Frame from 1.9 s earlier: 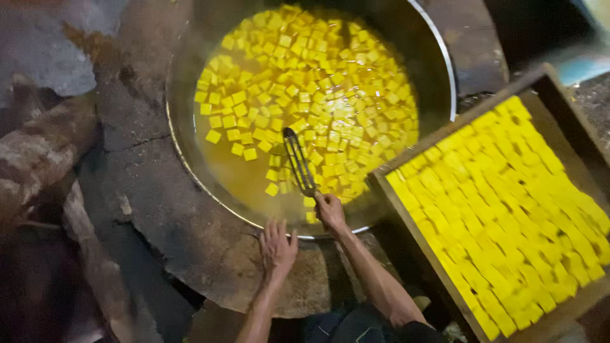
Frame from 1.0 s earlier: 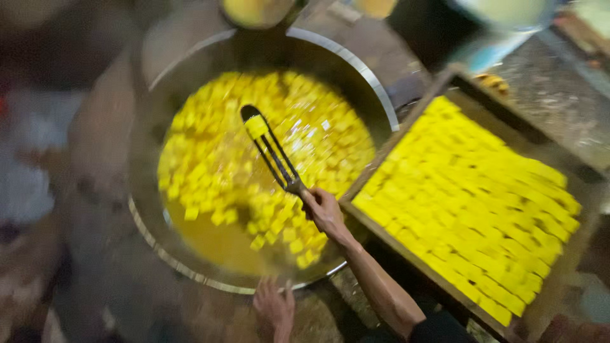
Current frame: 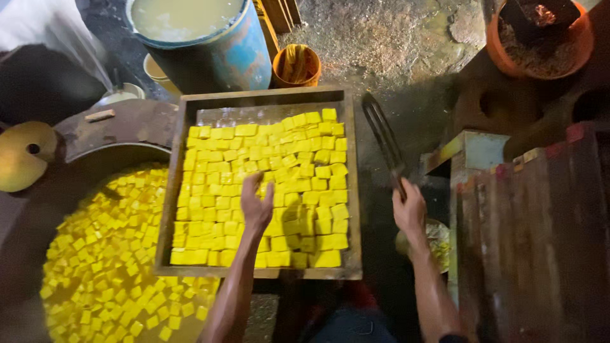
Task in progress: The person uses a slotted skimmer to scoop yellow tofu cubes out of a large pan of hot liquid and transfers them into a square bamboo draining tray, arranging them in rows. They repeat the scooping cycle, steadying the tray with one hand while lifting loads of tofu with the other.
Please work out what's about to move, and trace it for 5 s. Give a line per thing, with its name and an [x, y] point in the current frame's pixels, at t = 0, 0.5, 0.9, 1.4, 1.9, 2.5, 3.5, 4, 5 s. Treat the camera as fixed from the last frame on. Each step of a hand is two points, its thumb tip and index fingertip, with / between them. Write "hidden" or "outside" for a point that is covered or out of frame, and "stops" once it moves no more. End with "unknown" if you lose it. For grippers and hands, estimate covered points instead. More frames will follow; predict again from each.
black slotted skimmer: [386, 143] [429, 255] [454, 167] [214, 189] [194, 259] [160, 295] [248, 116] [262, 101] [307, 135]
scoop of yellow tofu cubes: hidden hidden hidden hidden hidden [111, 317] [215, 115] [203, 111] [226, 115]
left hand: [271, 182]/[262, 173] [335, 114]/[336, 100] [326, 193]/[327, 176] outside outside outside outside [175, 189]/[166, 181] [236, 113]/[237, 101]
right hand: [397, 190]/[400, 179] [437, 273]/[437, 282] [444, 221]/[453, 216] [244, 240]/[245, 239] [189, 267]/[204, 259] [144, 297]/[153, 287] [263, 127]/[275, 127] [280, 115]/[287, 109] [329, 148]/[338, 142]

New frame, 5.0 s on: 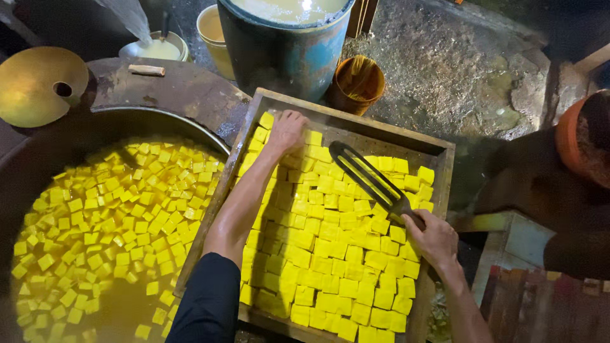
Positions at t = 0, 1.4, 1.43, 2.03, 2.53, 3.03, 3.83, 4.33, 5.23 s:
black slotted skimmer: [370, 181] [340, 207] [340, 206] [354, 220] [355, 212] [369, 204] [165, 259] [193, 296] [136, 280]
left hand: [302, 130]/[308, 118] [302, 132]/[306, 120] [300, 129]/[304, 119] [197, 239]/[197, 233] [176, 220]/[170, 201] [263, 128]/[274, 108] outside outside outside
right hand: [405, 218]/[413, 212] [356, 210]/[361, 204] [355, 204]/[359, 198] [285, 141]/[289, 128] [390, 277]/[409, 253] [376, 257]/[390, 248] [201, 302]/[209, 299] [204, 311]/[219, 302] [147, 306]/[163, 300]

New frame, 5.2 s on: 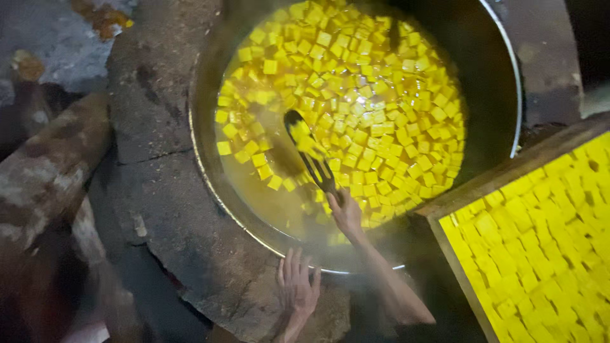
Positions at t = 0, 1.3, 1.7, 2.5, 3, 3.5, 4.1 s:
black slotted skimmer: [313, 155] [540, 236] outside outside outside [413, 189] [311, 187]
scoop of yellow tofu cubes: [306, 139] [561, 226] outside outside hidden hidden hidden
left hand: [317, 270]/[307, 256] [309, 266]/[300, 257] [338, 274]/[335, 263] outside [550, 295]/[562, 284] [318, 250]/[305, 237] [332, 272]/[318, 256]
right hand: [327, 192]/[332, 195] [575, 306]/[565, 300] outside outside outside [438, 272]/[432, 264] [318, 200]/[325, 208]

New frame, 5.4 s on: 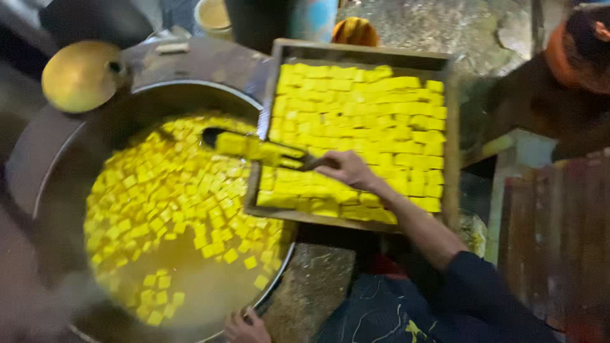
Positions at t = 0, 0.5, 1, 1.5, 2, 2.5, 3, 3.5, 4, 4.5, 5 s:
black slotted skimmer: [267, 152] [432, 70] [488, 130] [522, 210] [354, 117] [212, 246] [167, 248] [362, 101] [447, 89] [318, 133] [230, 237]
scoop of yellow tofu cubes: [250, 148] [419, 68] [412, 70] [412, 70] hidden hidden hidden hidden hidden hidden hidden
yellow tofu cube: hidden hidden hidden hidden hidden hidden [135, 241] [343, 65] [404, 64] hidden hidden
left hand: [248, 301]/[235, 304] [256, 261]/[243, 259] [396, 92]/[389, 81] [413, 116]/[414, 100] [239, 266]/[229, 267] [251, 293]/[237, 294] [263, 299]/[251, 300] [246, 304]/[233, 306] [262, 265]/[251, 260] [254, 276]/[240, 275] [253, 287]/[236, 290]
right hand: [318, 172]/[319, 166] [468, 96]/[472, 84] [489, 172]/[488, 166] [509, 237]/[506, 243] [395, 173]/[390, 172] [234, 249]/[249, 249] [202, 255]/[209, 257] [385, 145]/[390, 144] [455, 141]/[461, 128] [352, 186]/[349, 191] [246, 239]/[261, 232]

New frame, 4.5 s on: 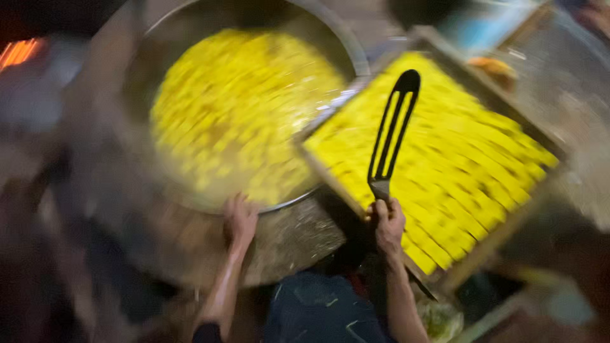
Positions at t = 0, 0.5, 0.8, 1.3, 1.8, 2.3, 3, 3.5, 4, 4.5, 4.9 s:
black slotted skimmer: [392, 138] [258, 162] [243, 147] [192, 128] [314, 99] [480, 86] [539, 262] [527, 280] [511, 276] [503, 263] [491, 215]
scoop of yellow tofu cubes: hidden hidden hidden [174, 120] [301, 83] [464, 67] [453, 81] [462, 91] [460, 89] [455, 82] hidden
left hand: [254, 204]/[245, 194] [246, 211]/[233, 203] [249, 216]/[238, 208] [248, 219]/[239, 213] [231, 224]/[225, 216] [250, 178]/[245, 168] [456, 97]/[454, 85] [474, 99]/[471, 89] [473, 106]/[461, 93] [424, 159]/[422, 157] [317, 205]/[323, 206]
right hand: [382, 201]/[377, 203] [268, 173]/[283, 178] [244, 154]/[256, 153] [208, 138]/[218, 138] [351, 141]/[354, 136] [497, 122]/[506, 110] [503, 304]/[515, 304] [488, 324]/[497, 324] [475, 318]/[481, 319] [472, 302]/[474, 299] [459, 267]/[458, 262]

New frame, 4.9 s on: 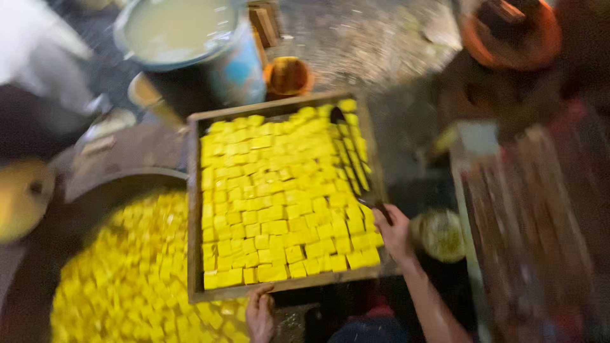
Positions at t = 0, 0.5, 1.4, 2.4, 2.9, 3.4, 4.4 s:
black slotted skimmer: [353, 162] [480, 232] outside outside outside outside outside
left hand: [266, 292]/[271, 284] [313, 251]/[320, 243] [597, 300]/[563, 274] [546, 282]/[530, 265] outside/[416, 339] outside outside
right hand: [378, 214]/[377, 208] [474, 293]/[471, 291] outside outside outside outside outside

